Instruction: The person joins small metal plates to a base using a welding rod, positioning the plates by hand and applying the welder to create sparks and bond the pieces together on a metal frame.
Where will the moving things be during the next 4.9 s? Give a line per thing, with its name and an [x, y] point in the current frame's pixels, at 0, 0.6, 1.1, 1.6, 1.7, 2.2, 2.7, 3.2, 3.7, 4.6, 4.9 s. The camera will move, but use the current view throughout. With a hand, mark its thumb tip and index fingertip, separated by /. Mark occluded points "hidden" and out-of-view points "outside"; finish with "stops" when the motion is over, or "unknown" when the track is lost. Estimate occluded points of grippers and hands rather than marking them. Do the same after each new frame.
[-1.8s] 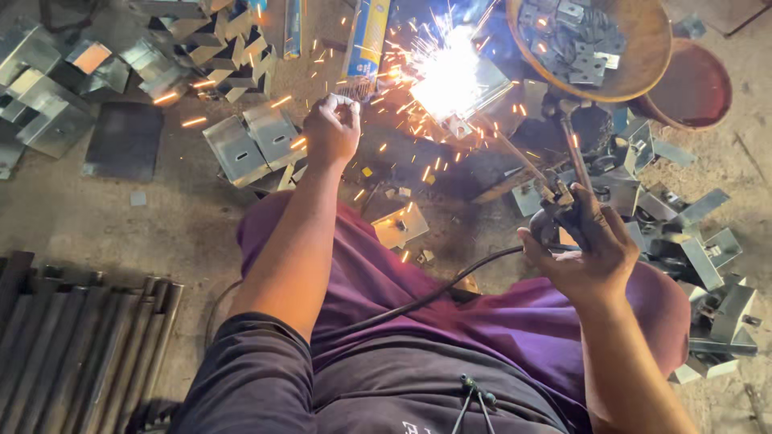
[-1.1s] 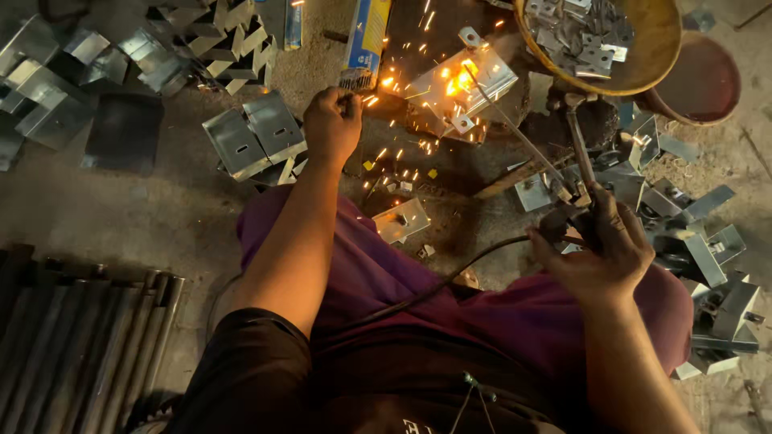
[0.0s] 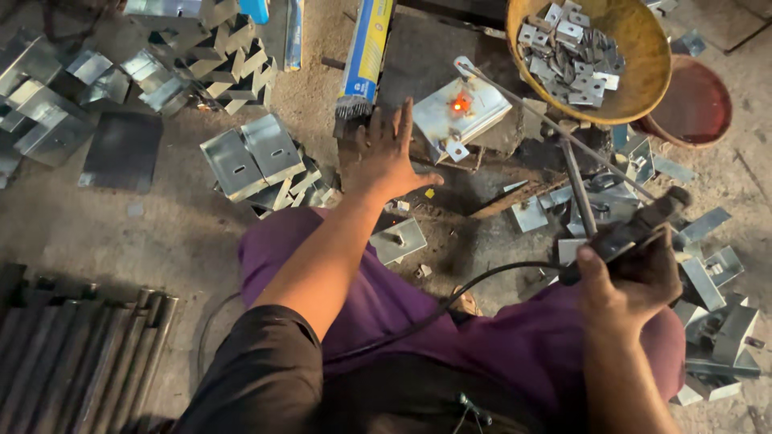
black electrode holder with welding rod: [627, 235] [660, 219] [655, 214] [657, 217] [658, 217] [668, 221] [679, 225] [604, 256] [582, 247] [568, 241] [574, 238]
loose welding rod: hidden hidden hidden [355, 133] [356, 149] [295, 188] [434, 154] [422, 139] [417, 145] [409, 150] [410, 149]
left hand: [439, 183]/[402, 97] [415, 158]/[398, 68] [345, 129]/[334, 122] [361, 151]/[343, 147] [360, 178]/[343, 174] [281, 191]/[270, 194] [398, 183]/[399, 176] [384, 170]/[388, 166] [384, 173]/[388, 169] [388, 178]/[394, 153] [389, 172]/[397, 156]
right hand: [584, 244]/[619, 233] [633, 230]/[646, 219] [631, 224]/[642, 222] [630, 225]/[644, 218] [630, 225]/[645, 218] [644, 230]/[654, 220] [652, 231]/[669, 218] [552, 266]/[629, 215] [534, 267]/[602, 218] [522, 255]/[575, 211] [530, 253]/[571, 218]

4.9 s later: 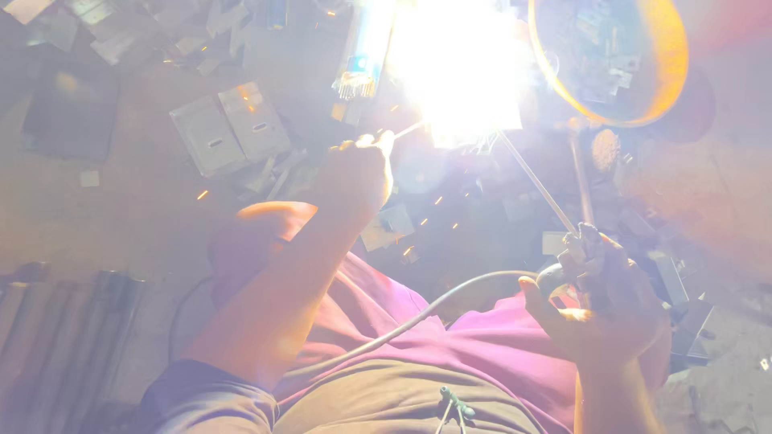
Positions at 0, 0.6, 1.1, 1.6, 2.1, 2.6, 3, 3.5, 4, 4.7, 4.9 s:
left hand: [378, 156]/[389, 139] [376, 157]/[382, 144] [378, 166]/[384, 144] [378, 160]/[386, 145] [377, 162]/[379, 151] [377, 164]/[379, 154] [377, 165]/[378, 153] [376, 167]/[380, 155] [371, 164]/[375, 150] [373, 157]/[367, 146] [374, 154]/[368, 153]
right hand: [529, 270]/[580, 241] [523, 276]/[604, 233] [521, 271]/[593, 229] [519, 268]/[590, 225] [529, 279]/[619, 235] [529, 277]/[610, 232] [529, 272]/[603, 228] [533, 265]/[591, 229] [524, 269]/[597, 225] [532, 278]/[615, 237] [528, 278]/[607, 234]

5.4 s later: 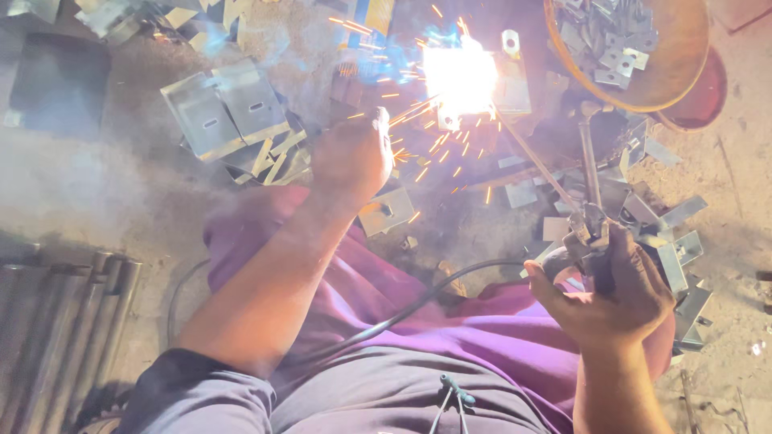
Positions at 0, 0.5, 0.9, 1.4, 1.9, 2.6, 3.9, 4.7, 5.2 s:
black electrode holder with welding rod: [585, 248] [603, 262] [603, 263] [581, 256] [593, 259] [575, 248] [622, 241] [622, 253] [620, 253]
loose welding rod: [413, 111] [417, 108] [418, 109] [422, 102] [417, 102] [423, 102] [431, 111] [609, 84] [609, 84]
left hand: [380, 132]/[380, 125] [387, 127]/[377, 130] [386, 127]/[375, 126] [382, 126]/[375, 125] [380, 123]/[371, 123] [376, 115]/[372, 108] [361, 87]/[365, 77] [368, 73]/[378, 36] [363, 145]/[354, 78]
right hand: [533, 261]/[610, 222] [542, 260]/[600, 231] [541, 271]/[635, 236] [531, 259]/[610, 220] [536, 257]/[608, 223] [526, 252]/[602, 218] [637, 243]/[636, 241] [605, 252]/[619, 244] [603, 255]/[619, 243]

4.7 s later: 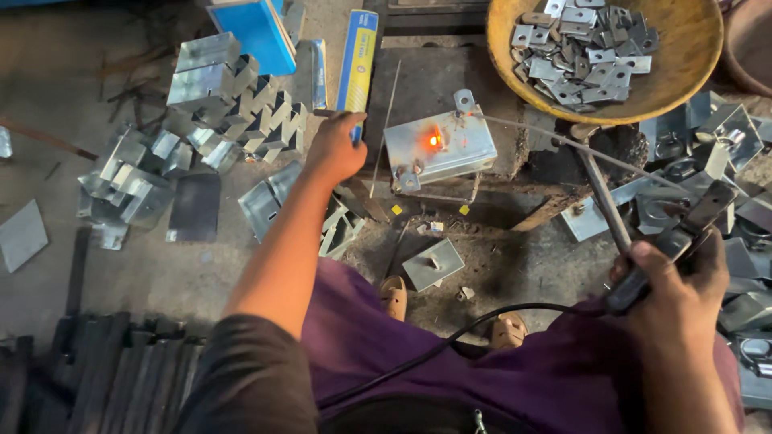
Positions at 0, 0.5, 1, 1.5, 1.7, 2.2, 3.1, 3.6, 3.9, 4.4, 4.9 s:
black electrode holder with welding rod: [671, 245] [666, 246] [664, 247] [637, 245] [627, 244] [617, 243] [625, 246] [619, 243] [618, 242] [619, 242] [681, 282]
left hand: [363, 146]/[363, 116] [377, 202]/[354, 154] [354, 179]/[338, 146] [353, 172]/[336, 127] [349, 167]/[334, 125] [351, 168]/[332, 125] [348, 160]/[332, 117] [348, 159]/[332, 115] [349, 158]/[333, 117] [365, 172]/[356, 113] [387, 205]/[361, 110]
right hand: [642, 248]/[666, 234] [638, 252]/[664, 232] [630, 254]/[657, 236] [609, 250]/[631, 233] [598, 249]/[619, 228] [595, 245]/[611, 219] [614, 241]/[620, 215] [602, 241]/[609, 214] [604, 239]/[610, 213] [607, 242]/[615, 212] [702, 281]/[682, 255]

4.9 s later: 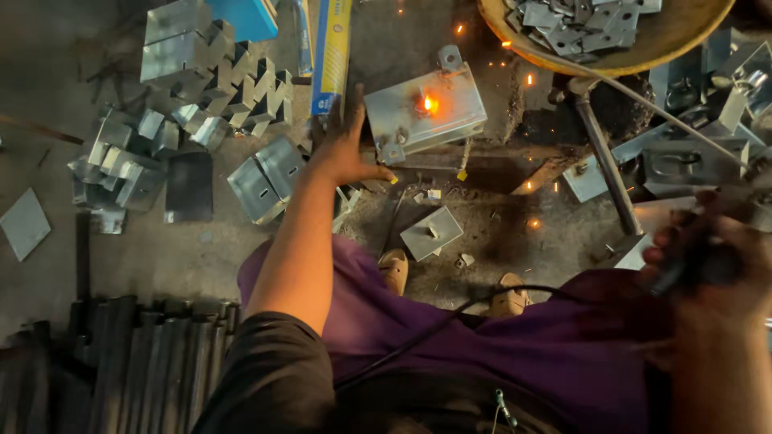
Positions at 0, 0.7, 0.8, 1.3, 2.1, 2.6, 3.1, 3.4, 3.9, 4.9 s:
black electrode holder with welding rod: [706, 235] [723, 352] [711, 348] [722, 369] outside hidden hidden hidden hidden hidden
steel box with welded tabs: [425, 112] [424, 93] [420, 86] [553, 176] hidden hidden hidden hidden hidden hidden
steel box with centre latch: [432, 233] [432, 233] [432, 233] [432, 233] [432, 233] [432, 233] [432, 233] [432, 233] [449, 242] [483, 260]
left hand: [390, 182]/[354, 85] [413, 135]/[352, 50] [418, 123]/[355, 31] [526, 177]/[607, 38] [456, 105]/[449, 109] [449, 139]/[435, 147] [438, 161]/[424, 168] [451, 162]/[437, 174] [466, 170]/[450, 175] [404, 103]/[397, 130]
right hand: [730, 231]/[707, 206] [729, 343]/[690, 331] [722, 345]/[688, 330] [730, 361]/[685, 337] outside/[770, 385] [724, 267]/[745, 269] [580, 296]/[597, 295] [506, 282]/[512, 277] [445, 258]/[456, 257] [502, 259]/[526, 269]

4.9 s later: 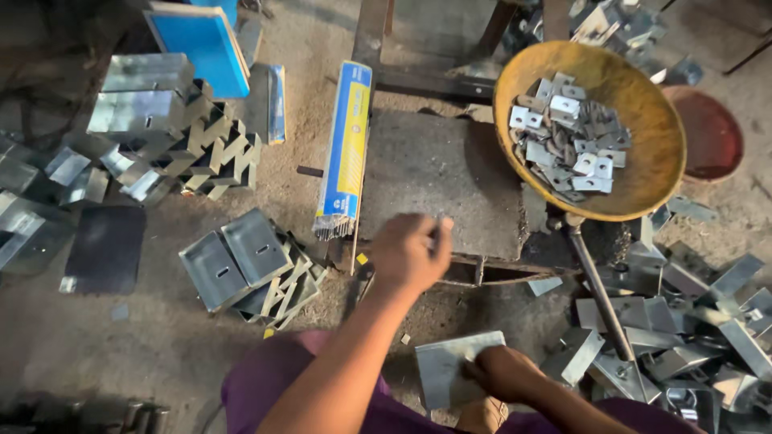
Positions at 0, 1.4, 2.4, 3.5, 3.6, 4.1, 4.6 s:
steel box with centre latch: [461, 369] [463, 236] [450, 216] stops
left hand: [449, 223]/[432, 242] [424, 203]/[407, 194] [434, 220]/[419, 217] [448, 228]/[439, 219] stops
right hand: [466, 365]/[482, 376] [478, 228]/[483, 240] [612, 166]/[623, 160] [597, 180]/[599, 155] [598, 183]/[599, 157] [611, 180]/[619, 150] [576, 180]/[597, 150]

